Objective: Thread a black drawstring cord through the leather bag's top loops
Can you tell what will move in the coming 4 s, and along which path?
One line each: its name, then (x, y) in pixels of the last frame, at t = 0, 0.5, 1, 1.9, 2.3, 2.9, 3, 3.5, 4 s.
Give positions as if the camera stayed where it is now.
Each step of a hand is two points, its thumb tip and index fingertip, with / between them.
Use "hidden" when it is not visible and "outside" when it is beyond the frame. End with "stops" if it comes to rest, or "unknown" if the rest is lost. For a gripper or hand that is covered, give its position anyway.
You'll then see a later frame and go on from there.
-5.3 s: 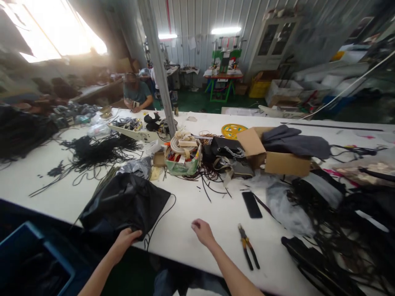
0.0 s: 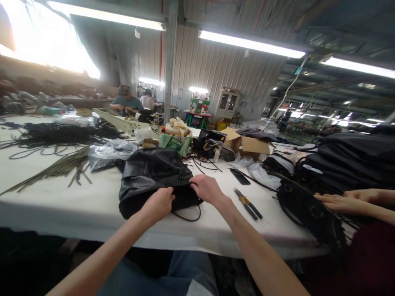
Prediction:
black leather bag: (157, 181) (161, 178) (160, 179) (159, 180) (161, 180) (160, 176) (163, 178) (163, 175) (164, 181)
black drawstring cord: (191, 220) (191, 220) (191, 220) (199, 213) (186, 227) (206, 225) (210, 224) (216, 218) (225, 182)
left hand: (173, 197)/(176, 198) (183, 197)/(185, 200) (190, 193)/(191, 196) (194, 191)/(184, 201) (188, 210)/(184, 205) (169, 201)/(182, 196) (169, 198)/(182, 195) (168, 196)/(182, 192) (190, 185)/(186, 187)

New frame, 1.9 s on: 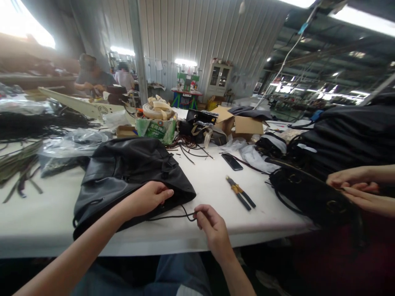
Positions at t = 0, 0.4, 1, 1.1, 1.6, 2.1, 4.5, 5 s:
black leather bag: (131, 179) (135, 178) (136, 172) (139, 174) (138, 171) (139, 179) (146, 164) (128, 181)
black drawstring cord: (184, 215) (168, 233) (194, 223) (197, 222) (203, 221) (213, 178) (202, 220) (171, 238)
left hand: (175, 191)/(164, 203) (168, 215)/(165, 206) (144, 206)/(163, 195) (144, 202)/(162, 195) (143, 200)/(162, 191) (170, 184)/(167, 186) (187, 189)/(186, 189) (184, 183)/(181, 188)
right hand: (196, 214)/(193, 214) (166, 247)/(170, 234) (159, 229)/(161, 231) (164, 227)/(162, 229) (204, 194)/(200, 198) (221, 155)/(221, 152) (176, 196)/(177, 204) (193, 188)/(190, 190)

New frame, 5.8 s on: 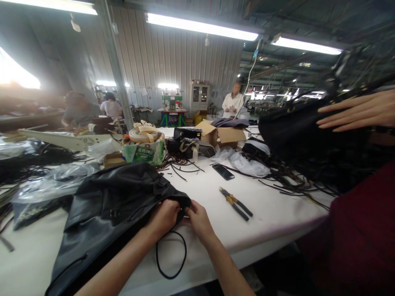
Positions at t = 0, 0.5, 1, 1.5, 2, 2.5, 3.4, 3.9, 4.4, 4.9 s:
black drawstring cord: (170, 275) (171, 275) (174, 279) (202, 200) (220, 190) (214, 202) (204, 224) (204, 224) (195, 205) (164, 250)
right hand: (185, 210)/(182, 203) (184, 215)/(180, 210) (183, 214)/(180, 212) (225, 187)/(224, 185) (263, 161)/(266, 163) unknown

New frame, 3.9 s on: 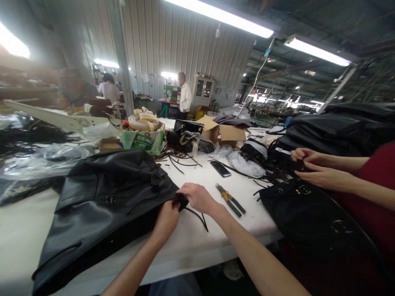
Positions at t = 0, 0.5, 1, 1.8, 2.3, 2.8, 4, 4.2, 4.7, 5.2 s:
black drawstring cord: (199, 216) (194, 198) (160, 238) (171, 222) (163, 236) (158, 217) (161, 227) (161, 195) (178, 186) (168, 182)
left hand: (178, 201)/(183, 198) (170, 209)/(178, 207) (135, 244)/(144, 232) (148, 218)/(156, 212) (156, 210)/(160, 212) (155, 204)/(157, 202) (160, 200)/(160, 204) (164, 189)/(162, 193) (158, 201)/(153, 202) (162, 183)/(162, 190)
right hand: (186, 194)/(177, 195) (182, 213)/(170, 205) (154, 256)/(150, 252) (164, 228)/(160, 228) (162, 212)/(160, 220) (160, 211)/(155, 215) (165, 208)/(163, 207) (171, 203)/(169, 196) (175, 185)/(171, 189) (165, 189)/(160, 201)

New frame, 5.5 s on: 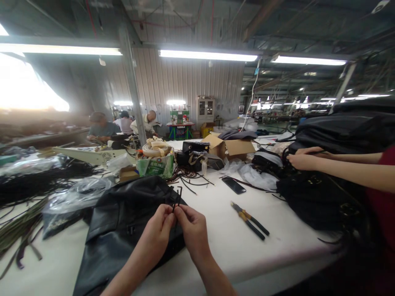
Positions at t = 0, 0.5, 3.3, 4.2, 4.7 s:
black leather bag: (128, 226) (128, 226) (128, 226) (145, 236) (148, 235)
black drawstring cord: (177, 201) (173, 207) hidden (129, 180) (146, 237)
right hand: (176, 208)/(172, 208) (174, 211)/(170, 211) (185, 221)/(183, 219) (167, 258)/(166, 263) (178, 239)/(173, 238)

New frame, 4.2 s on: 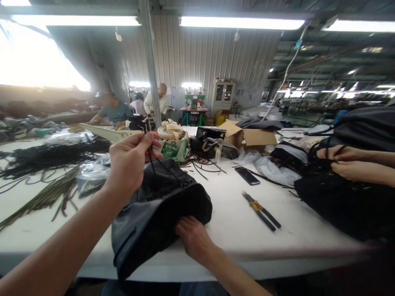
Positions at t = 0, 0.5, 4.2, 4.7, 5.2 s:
black drawstring cord: (151, 156) (164, 210) (152, 213) (176, 241) (177, 236)
left hand: (157, 132)/(157, 137) (171, 181)/(174, 185) unknown
right hand: (178, 231)/(177, 234) (192, 216)/(187, 215) (153, 186)/(150, 190) (175, 212)/(168, 212) (169, 209)/(163, 210)

